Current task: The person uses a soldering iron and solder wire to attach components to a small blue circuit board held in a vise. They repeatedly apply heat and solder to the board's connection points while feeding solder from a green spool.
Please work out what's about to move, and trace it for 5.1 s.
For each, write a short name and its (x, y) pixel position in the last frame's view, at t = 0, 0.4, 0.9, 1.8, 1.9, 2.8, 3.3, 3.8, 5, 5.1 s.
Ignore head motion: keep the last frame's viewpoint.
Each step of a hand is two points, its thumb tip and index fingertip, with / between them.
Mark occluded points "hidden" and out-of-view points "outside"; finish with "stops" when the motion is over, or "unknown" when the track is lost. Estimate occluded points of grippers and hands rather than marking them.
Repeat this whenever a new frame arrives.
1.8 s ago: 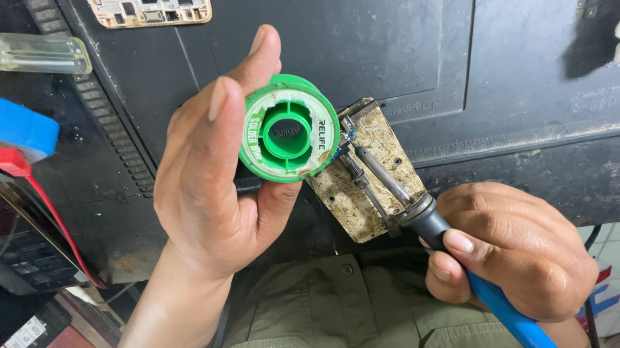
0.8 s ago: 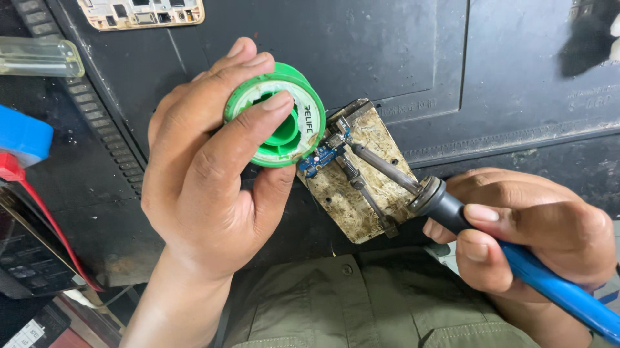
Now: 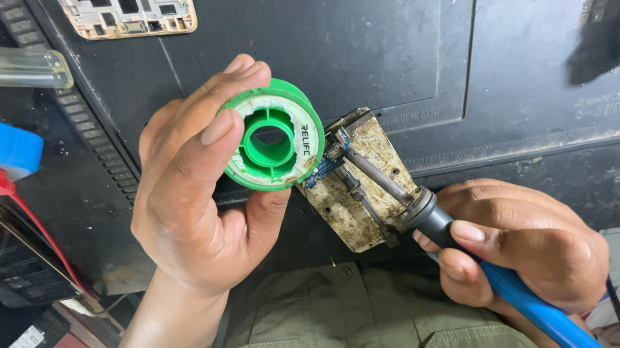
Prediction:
green solder wire spool: (271, 136) (291, 144) (302, 142) (293, 141) (294, 140) (292, 139) (295, 138) (307, 144) (303, 139) (304, 140)
blue-handled soldering iron: (468, 253) (463, 253) (465, 255) (466, 255) (464, 254) (480, 238) (484, 221) (500, 237) (490, 246) (492, 248)
left hand: (276, 176)/(238, 122) (273, 174)/(258, 139) (279, 156)/(263, 148) (285, 168)/(243, 145) (285, 169)/(243, 143) (283, 173)/(239, 139) (286, 154)/(232, 142) (299, 171)/(220, 158) (285, 156)/(163, 173) (285, 153)/(163, 167)
right hand: (450, 242)/(463, 239) (442, 237)/(468, 248) (445, 252)/(467, 227) (448, 250)/(472, 228) (440, 252)/(468, 231) (460, 226)/(461, 243) (465, 202)/(470, 229) (510, 204)/(510, 218) (483, 216)/(494, 215) (488, 217)/(489, 216)

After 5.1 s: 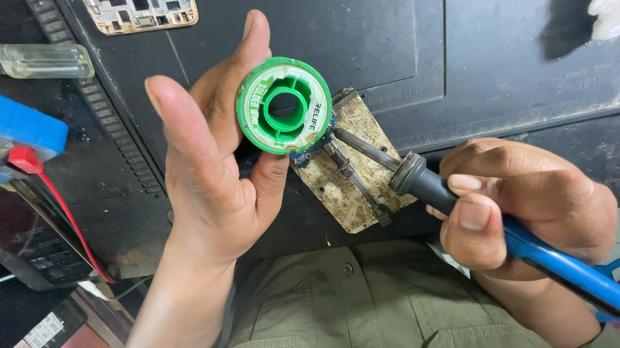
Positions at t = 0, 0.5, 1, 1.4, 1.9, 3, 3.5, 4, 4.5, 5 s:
green solder wire spool: (284, 106) (285, 105) (239, 92) (245, 75) outside outside stops
blue-handled soldering iron: (472, 215) (472, 213) (474, 223) (485, 227) outside outside outside outside outside (496, 260)
metal vise with small blue circuit board: (353, 162) (353, 162) (353, 162) (353, 162) (353, 162) (396, 158) (400, 159) (281, 155) (305, 115) (307, 89)
left hand: (273, 127)/(151, 98) (276, 135)/(152, 95) (260, 126)/(223, 61) (262, 95)/(240, 53) outside (379, 198)/(285, 175) (329, 206)/(367, 20) (313, 214)/(112, 186) (284, 198)/(252, 168) (318, 198)/(285, 163)
right hand: (465, 183)/(470, 186) (455, 190)/(472, 182) (470, 196)/(565, 189) (479, 193)/(486, 191) outside outside outside outside (607, 266)/outside (465, 258)/(482, 223)

